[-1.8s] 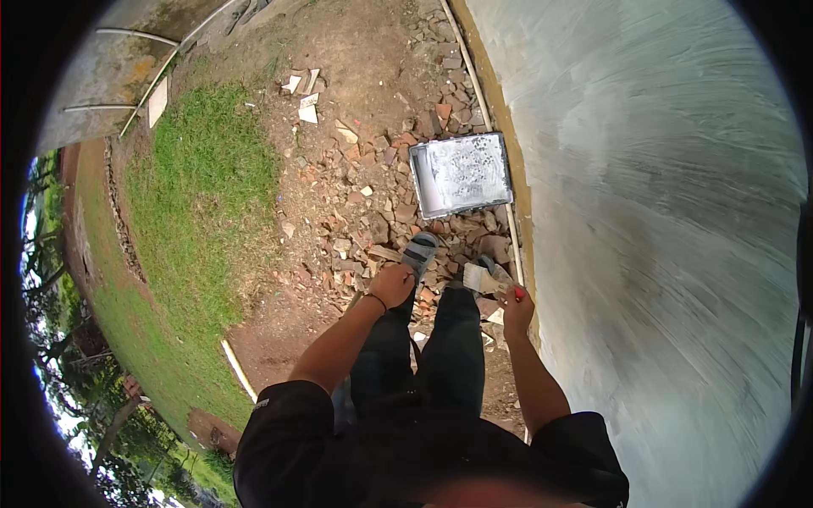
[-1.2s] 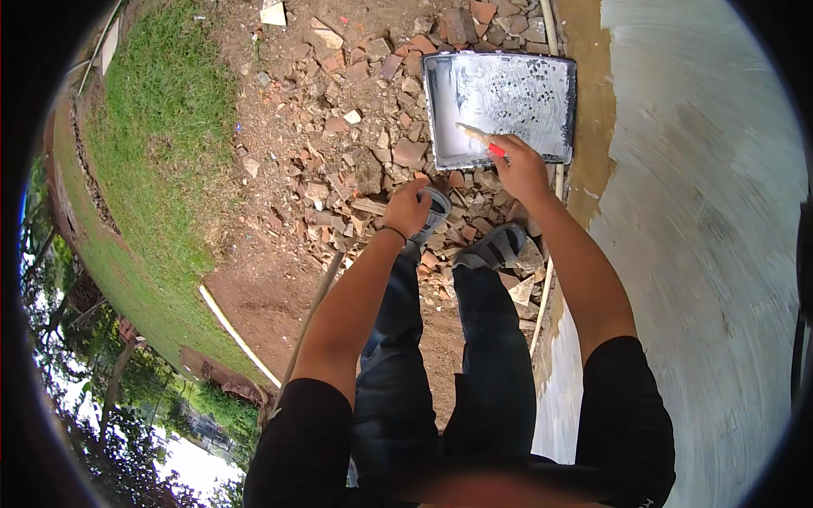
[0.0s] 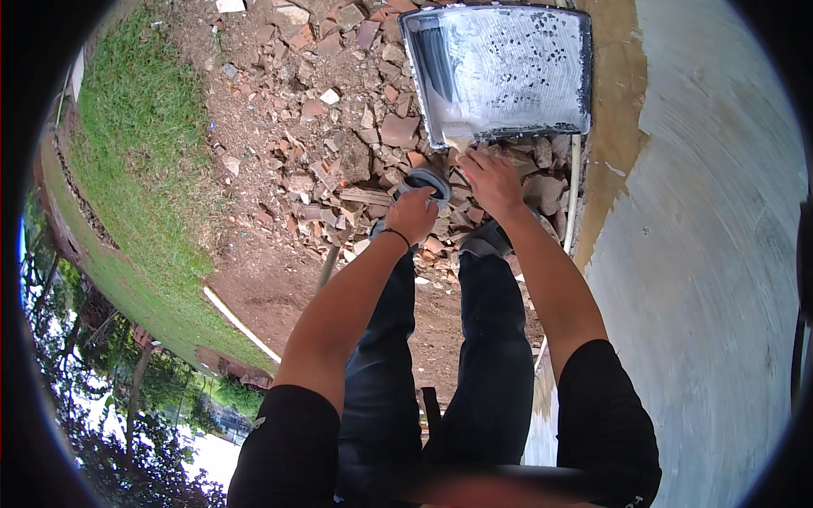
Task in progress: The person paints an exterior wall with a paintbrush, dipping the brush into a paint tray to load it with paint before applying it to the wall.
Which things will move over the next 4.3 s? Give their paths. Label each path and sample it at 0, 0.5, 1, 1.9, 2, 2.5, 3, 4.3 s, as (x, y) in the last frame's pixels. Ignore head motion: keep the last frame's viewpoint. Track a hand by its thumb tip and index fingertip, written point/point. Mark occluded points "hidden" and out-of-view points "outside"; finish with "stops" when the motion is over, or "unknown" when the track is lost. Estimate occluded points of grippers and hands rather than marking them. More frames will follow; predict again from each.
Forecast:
wooden paintbrush with red handle tip: (461, 147) (447, 141) (445, 109) (443, 98) (447, 111) (453, 150) (487, 120) (503, 147)
left hand: (432, 202)/(431, 189) (422, 212)/(422, 201) (421, 204)/(421, 193) (405, 215)/(404, 206) (406, 214)/(406, 205) (404, 213)/(403, 203) (414, 200)/(413, 190) (416, 198)/(414, 192)
right hand: (471, 172)/(462, 158) (457, 149)/(449, 140) (453, 110)/(446, 102) (456, 119)/(440, 103) (458, 136)/(443, 118) (462, 162)/(456, 151) (513, 131)/(512, 125) (527, 172)/(518, 167)

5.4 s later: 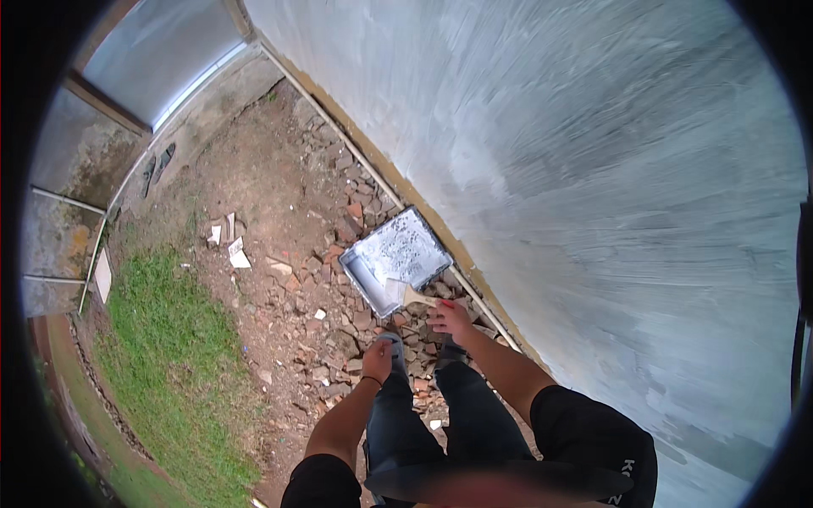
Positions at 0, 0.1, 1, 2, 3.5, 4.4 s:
left hand: (388, 345)/(389, 342) (377, 338)/(381, 334) (646, 340)/(652, 340) unknown

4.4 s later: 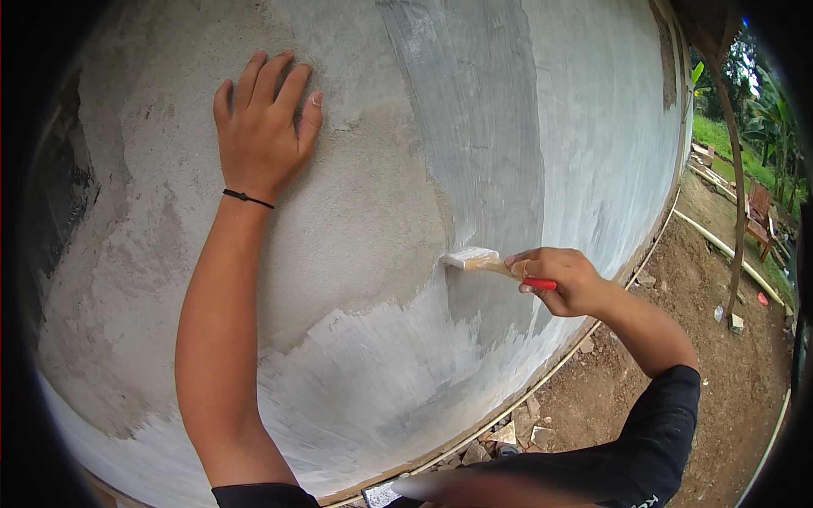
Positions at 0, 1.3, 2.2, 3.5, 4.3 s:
wooden paintbrush with red handle tip: (495, 265) (469, 54) (439, 13) (485, 148) (427, 96)
right hand: (522, 287)/(518, 273) (514, 31)/(500, 10) (479, 41)/(466, 17) (532, 167)/(527, 147) (468, 133)/(458, 112)

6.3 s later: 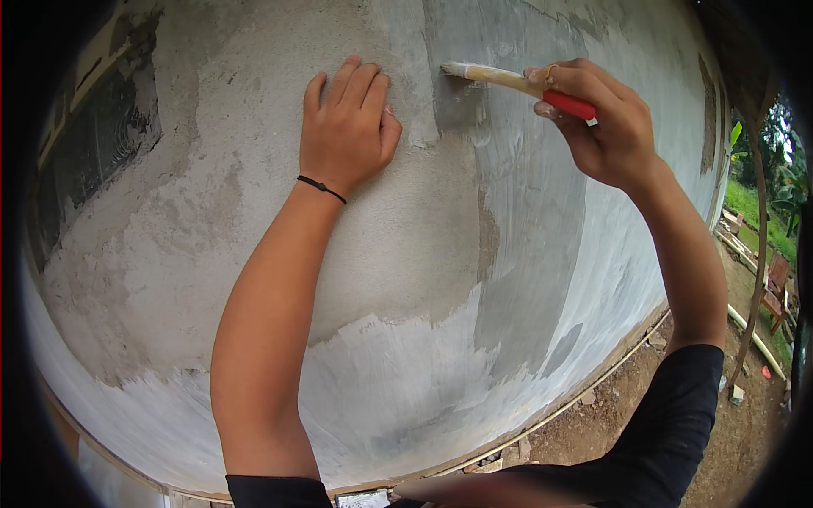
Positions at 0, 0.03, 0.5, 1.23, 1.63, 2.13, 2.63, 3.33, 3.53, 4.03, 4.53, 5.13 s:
wooden paintbrush with red handle tip: (511, 80) (513, 68) (498, 160) (491, 159) (486, 158) (489, 140) (493, 122) (459, 21) outside (489, 79) (451, 36) (468, 171)
left hand: (379, 106)/(385, 77) (379, 106)/(386, 77) (381, 106)/(387, 75) (372, 103)/(380, 73) (360, 107)/(377, 75) (360, 108)/(378, 76) (361, 109)/(375, 75) (374, 102)/(381, 81) (376, 102)/(382, 80) (376, 103)/(384, 76) (371, 102)/(381, 72) (369, 109)/(378, 74)
right hand: (538, 90)/(533, 70) (543, 75)/(539, 54) (522, 208)/(519, 197) outside (511, 182)/(513, 163) outside (519, 136)/(525, 111) outside outside (489, 57)/(510, 59) (446, 42)/(467, 43) (469, 208)/(497, 209)

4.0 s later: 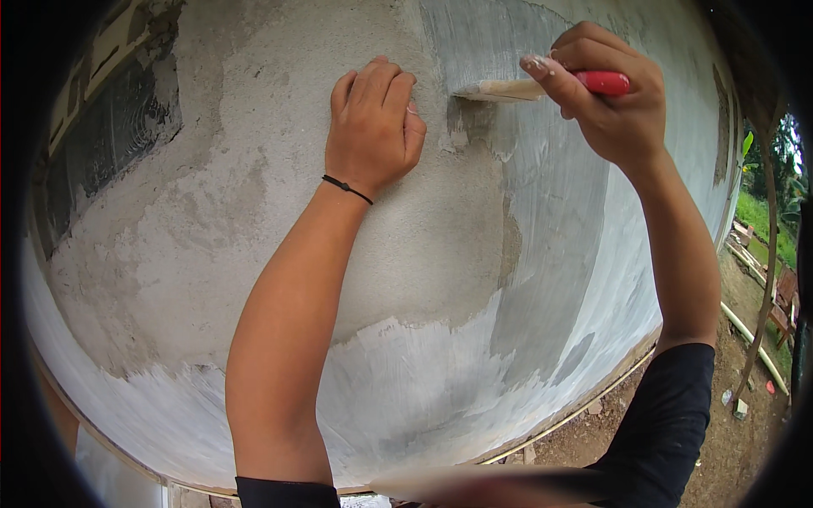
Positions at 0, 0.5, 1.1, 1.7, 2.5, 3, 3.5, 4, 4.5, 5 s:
wooden paintbrush with red handle tip: (523, 90) (485, 44) (498, 179) (503, 75) (535, 4) (532, 35) (505, 35) (502, 109) (513, 155) (541, 102)
right hand: (525, 68)/(544, 71) (480, 50)/(500, 53) (497, 215)/(524, 218) (503, 96)/(522, 102) (543, 11)/(554, 20) (541, 44)/(556, 54) (507, 55)/(531, 67) (505, 133)/(531, 144) (523, 185)/(540, 193) (548, 129)/(562, 136)

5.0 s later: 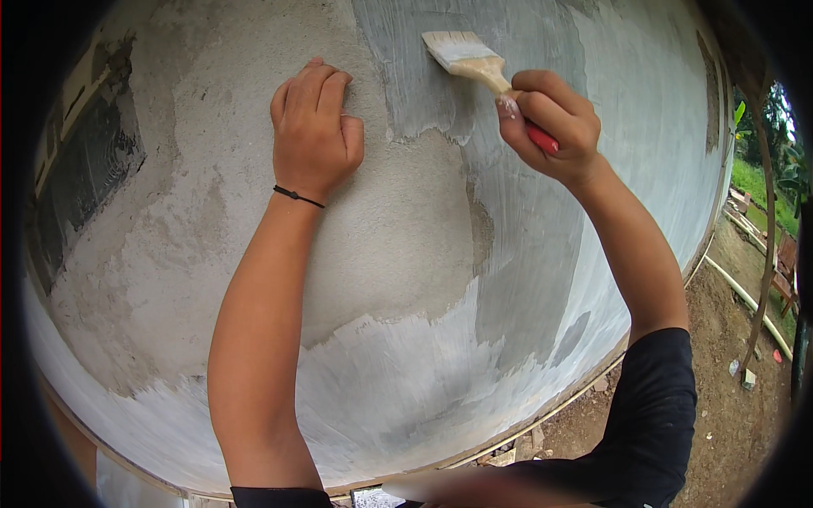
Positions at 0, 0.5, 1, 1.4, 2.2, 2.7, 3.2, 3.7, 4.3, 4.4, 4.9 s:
wooden paintbrush with red handle tip: (490, 76) (538, 129) (556, 285) (564, 75) (573, 219) (586, 10) (577, 245) (583, 251) (589, 258) (600, 216) (609, 50)
left hand: (335, 112)/(349, 76) (328, 114)/(346, 77) (314, 113)/(333, 75) (306, 118)/(324, 79) (304, 110)/(319, 79) (318, 99)/(324, 73) (316, 99)/(322, 75) (314, 99)/(318, 72) (310, 103)/(317, 78) stops
right hand: (501, 104)/(517, 111) (554, 164)/(572, 171) (568, 300)/(579, 301) (576, 34)/(585, 56) (578, 224)/(590, 218) (595, 7)/(597, 17) (583, 241)/(594, 240) outside/(625, 3) (593, 265)/(602, 262) (607, 207)/(614, 210) (623, 59)/(623, 61)

